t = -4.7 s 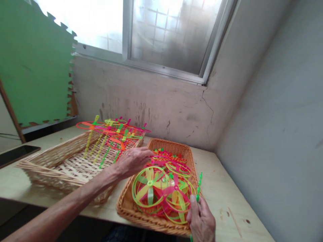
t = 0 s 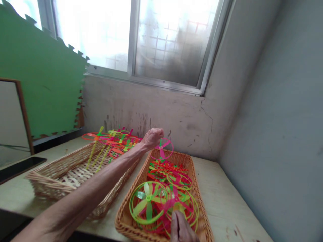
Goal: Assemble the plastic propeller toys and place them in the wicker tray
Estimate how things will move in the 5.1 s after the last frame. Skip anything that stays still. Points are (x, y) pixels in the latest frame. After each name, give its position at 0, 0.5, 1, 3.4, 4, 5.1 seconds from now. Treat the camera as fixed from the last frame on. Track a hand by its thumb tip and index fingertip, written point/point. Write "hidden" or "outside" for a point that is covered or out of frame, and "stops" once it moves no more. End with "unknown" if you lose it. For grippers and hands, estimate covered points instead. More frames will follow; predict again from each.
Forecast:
green twisted plastic stick: (161, 147) (161, 148) (162, 148) (42, 175) (82, 165) hidden
pink ring propeller: (162, 149) (161, 152) (161, 154) (74, 141) (86, 145) hidden
left hand: (161, 133)/(162, 136) (160, 134)/(161, 137) (162, 134)/(163, 137) (73, 147)/(74, 145) (95, 139)/(99, 139) unknown

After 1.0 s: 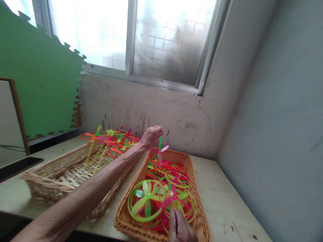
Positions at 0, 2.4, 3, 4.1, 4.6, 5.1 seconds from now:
green twisted plastic stick: (160, 147) (36, 176) (79, 165) hidden (81, 164) (81, 164)
pink ring propeller: (159, 153) (70, 141) (82, 145) hidden (81, 150) (81, 150)
left hand: (160, 133)/(161, 137) (69, 147)/(71, 144) (92, 139)/(96, 139) unknown

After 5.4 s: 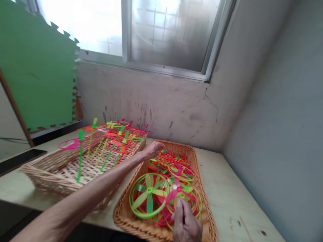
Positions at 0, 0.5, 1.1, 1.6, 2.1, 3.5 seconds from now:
small orange plastic sleeve: hidden hidden (168, 153) (159, 172) (149, 187) (151, 203)
left hand: (159, 150)/(163, 152) (171, 155)/(169, 153) (170, 152)/(167, 153) (162, 174)/(158, 172) (152, 189)/(150, 191) (148, 208)/(155, 207)

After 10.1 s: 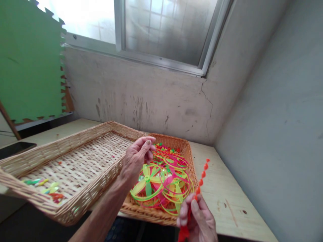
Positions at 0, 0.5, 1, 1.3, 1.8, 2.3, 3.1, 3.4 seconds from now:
orange twisted plastic stick: (196, 195) (198, 185) (202, 202) (195, 193) (196, 197) (196, 198) (192, 198) (196, 198)
pink ring propeller: (171, 177) (171, 177) (171, 177) (171, 177) (171, 177) (170, 179) (159, 182) (162, 183)
left hand: (152, 141)/(154, 141) (185, 207)/(183, 209) (181, 220)/(175, 226) (162, 154)/(160, 160) (153, 173)/(155, 175) (164, 182)/(166, 184) (148, 164)/(147, 168) (155, 175)/(155, 179)
right hand: (194, 199)/(187, 202) (196, 188)/(191, 186) (202, 196)/(194, 204) (194, 192)/(186, 193) (195, 192)/(187, 194) (191, 190)/(188, 196) (182, 192)/(179, 198) (187, 189)/(184, 198)

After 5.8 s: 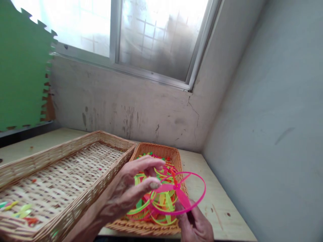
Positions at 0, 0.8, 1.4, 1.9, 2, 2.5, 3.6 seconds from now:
orange twisted plastic stick: (181, 193) (167, 147) (172, 152) (175, 153) (179, 153) (177, 155) (178, 159)
pink ring propeller: (177, 190) (169, 149) (173, 154) (175, 158) (180, 157) (177, 162) (177, 170)
left hand: (162, 184)/(167, 167) (167, 142)/(167, 145) (174, 146)/(174, 149) (179, 143)/(178, 146) (181, 143)/(180, 146) (178, 139)/(177, 142) (180, 141)/(179, 144)
right hand: (179, 205)/(178, 200) (197, 179)/(197, 173) (186, 161)/(185, 152) (194, 159)/(197, 149) (187, 158)/(192, 146) (181, 160)/(184, 147) (181, 165)/(183, 153)

